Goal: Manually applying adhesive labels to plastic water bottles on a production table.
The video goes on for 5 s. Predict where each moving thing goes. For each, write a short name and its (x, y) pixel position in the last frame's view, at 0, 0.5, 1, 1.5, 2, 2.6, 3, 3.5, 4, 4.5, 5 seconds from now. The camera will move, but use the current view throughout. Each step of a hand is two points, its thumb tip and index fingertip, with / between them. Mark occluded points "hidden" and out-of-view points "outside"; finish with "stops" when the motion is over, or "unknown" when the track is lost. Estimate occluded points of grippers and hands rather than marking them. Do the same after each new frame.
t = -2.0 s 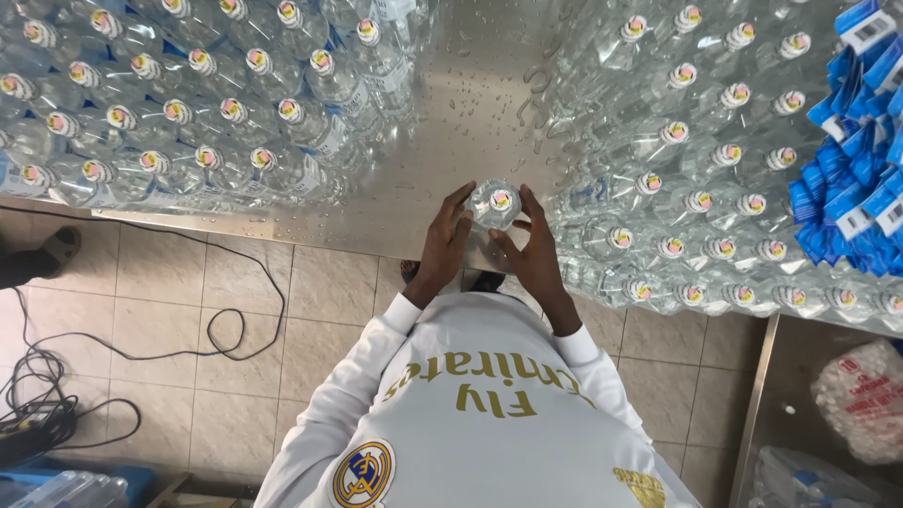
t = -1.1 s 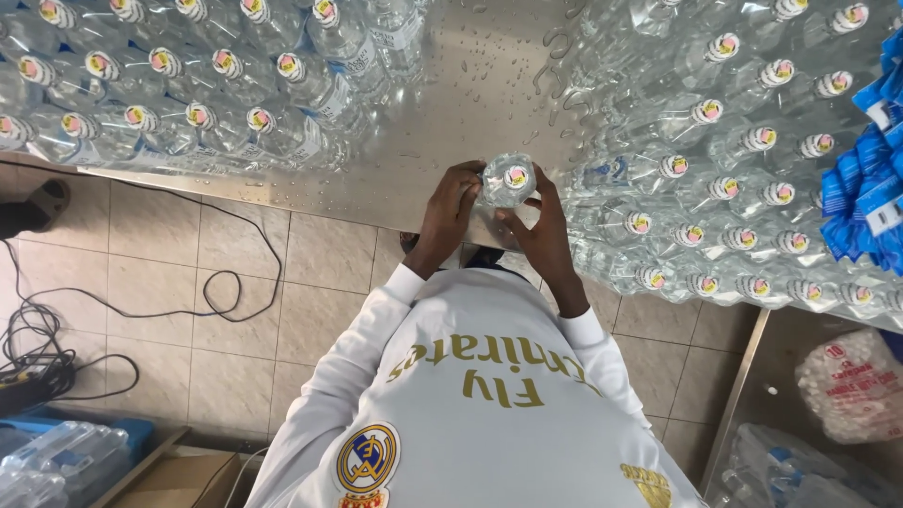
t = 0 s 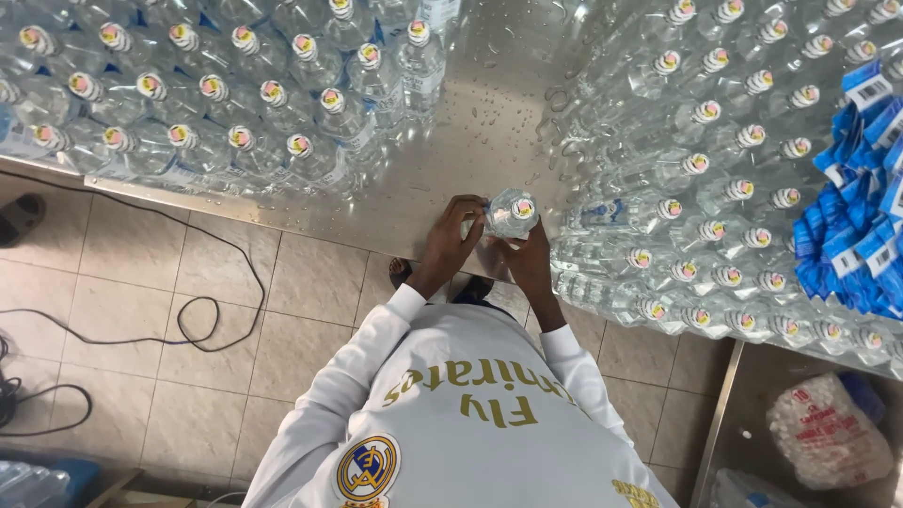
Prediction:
clear water bottle with white cap: (509, 219) (392, 214) (293, 209) (256, 206) stops
clear water bottle with white cap: hidden hidden hidden hidden (582, 140) (524, 217) stops
blue and white bottle label: hidden hidden hidden hidden hidden hidden (901, 215) (615, 258) (544, 257) (525, 261) (515, 254)
left hand: (480, 217)/(480, 212) (411, 244)/(379, 205) (339, 215)/(286, 203) (287, 233)/(254, 239) (343, 243)/(322, 235) (468, 222)/(449, 195) (459, 226)/(450, 207) (598, 272)/(588, 197) (535, 201)/(546, 224) (532, 212)/(521, 252) (515, 193)/(501, 239)
right hand: (487, 239)/(519, 204) (414, 234)/(422, 199) (367, 242)/(366, 208) (595, 135)/(606, 110) (582, 119)/(597, 104) (580, 193)/(599, 166) (873, 222)/(882, 214) (649, 259)/(654, 238) (551, 243)/(552, 249) (534, 225)/(545, 254) (530, 253)/(549, 234)

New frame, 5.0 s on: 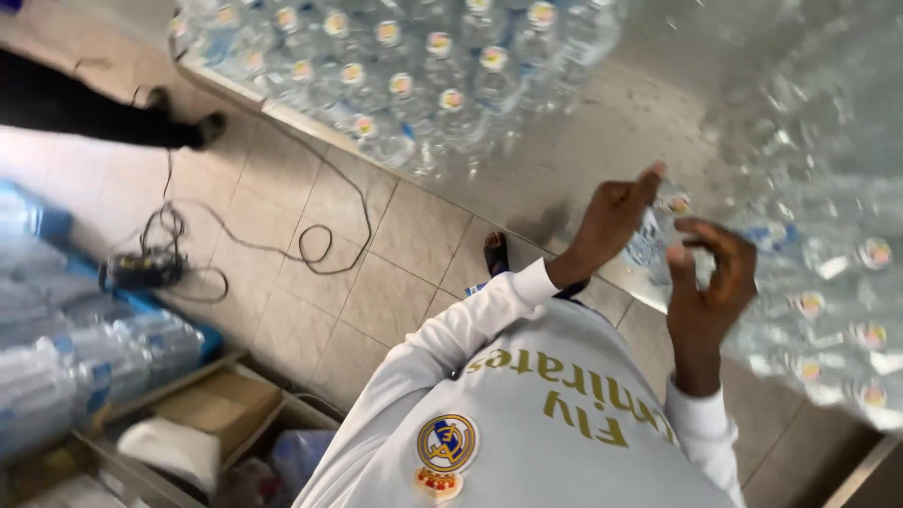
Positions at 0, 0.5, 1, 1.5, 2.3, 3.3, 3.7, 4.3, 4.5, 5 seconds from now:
clear water bottle with white cap: (669, 209) (669, 209) (669, 209) (669, 209) (669, 209) (669, 209) (669, 209) (687, 206) stops
blue and white bottle label: (646, 243) (612, 241) (580, 233) (616, 234) (620, 267) (711, 258) (696, 214) (691, 197) (691, 197) (684, 192)
left hand: (668, 175)/(635, 222) (608, 218)/(616, 216) (564, 214)/(572, 209) (603, 236)/(627, 207) (610, 231)/(610, 242) (757, 241)/(700, 243) (731, 189)/(687, 191) (692, 188)/(703, 167) (690, 191)/(700, 164) (666, 194)/(683, 171)
right hand: (668, 244)/(698, 229) (619, 238)/(639, 217) (591, 234)/(606, 227) (624, 235)/(634, 232) (662, 262)/(653, 270) (728, 264)/(739, 252) (679, 233)/(693, 228) (713, 217)/(714, 206) (714, 211)/(716, 189) (702, 218)/(707, 182)

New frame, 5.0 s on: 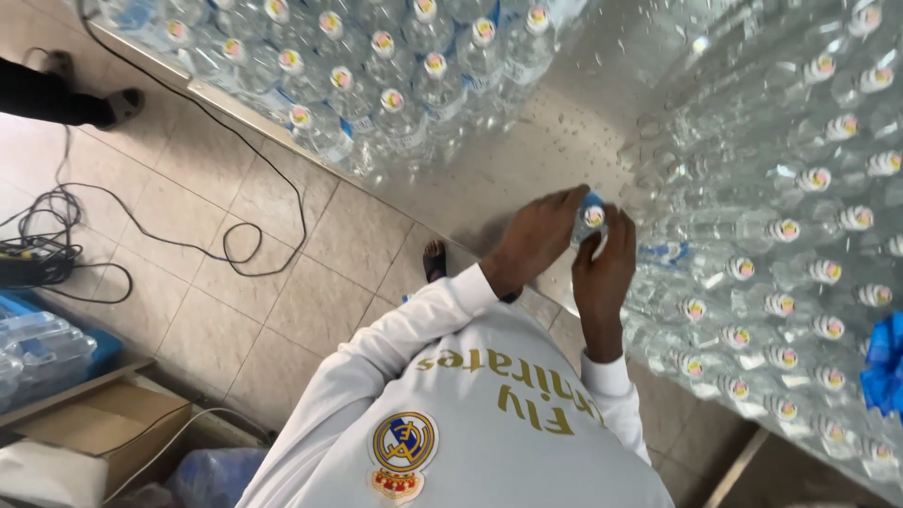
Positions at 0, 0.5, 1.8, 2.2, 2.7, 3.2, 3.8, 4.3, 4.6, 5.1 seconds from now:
clear water bottle with white cap: (588, 222) (581, 224) (582, 219) (587, 222) (583, 219) (586, 220) (580, 227) (578, 227) (572, 222) (570, 223)
left hand: (572, 212)/(586, 193) (557, 218)/(573, 194) (570, 213)/(580, 183) (568, 223)/(591, 196) (562, 221)/(583, 192) (565, 228)/(585, 194) (555, 231)/(579, 197) (553, 233)/(563, 195) (540, 221)/(552, 190) (542, 215)/(545, 210)
right hand: (601, 236)/(605, 204) (600, 236)/(596, 205) (592, 236)/(611, 206) (591, 237)/(621, 205) (593, 236)/(612, 202) (582, 240)/(618, 203) (593, 242)/(613, 211) (599, 249)/(613, 220) (593, 244)/(606, 217) (570, 252)/(606, 219)

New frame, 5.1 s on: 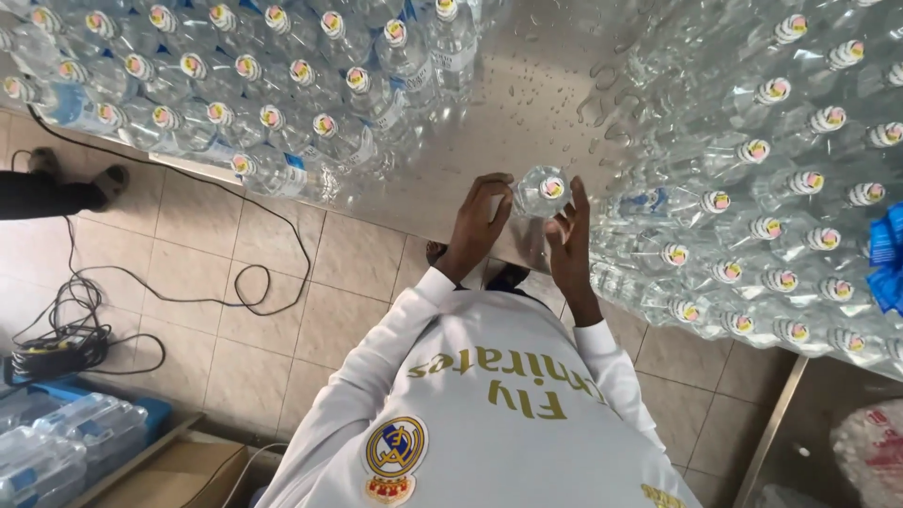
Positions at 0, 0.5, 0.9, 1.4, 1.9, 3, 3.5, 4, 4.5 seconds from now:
clear water bottle with white cap: (539, 195) (490, 170) (414, 114) stops
clear water bottle with white cap: hidden hidden hidden (651, 101) (559, 211) (562, 202) stops
blue and white bottle label: hidden hidden hidden hidden hidden outside (633, 225) (571, 239) hidden
left hand: (508, 195)/(510, 189) (427, 197)/(430, 188) (388, 242)/(393, 227) (430, 255)/(441, 247) (509, 274)/(526, 259) (534, 278)/(547, 269) (605, 237)/(617, 177) (564, 201)/(564, 221) (563, 175)/(533, 222)
right hand: (545, 224)/(575, 181) (465, 194)/(496, 159) (595, 5)/outside (659, 65)/(677, 48) (567, 210)/(571, 190) outside (674, 233)/(673, 208) (580, 221)/(580, 247) (511, 252)/(529, 256)

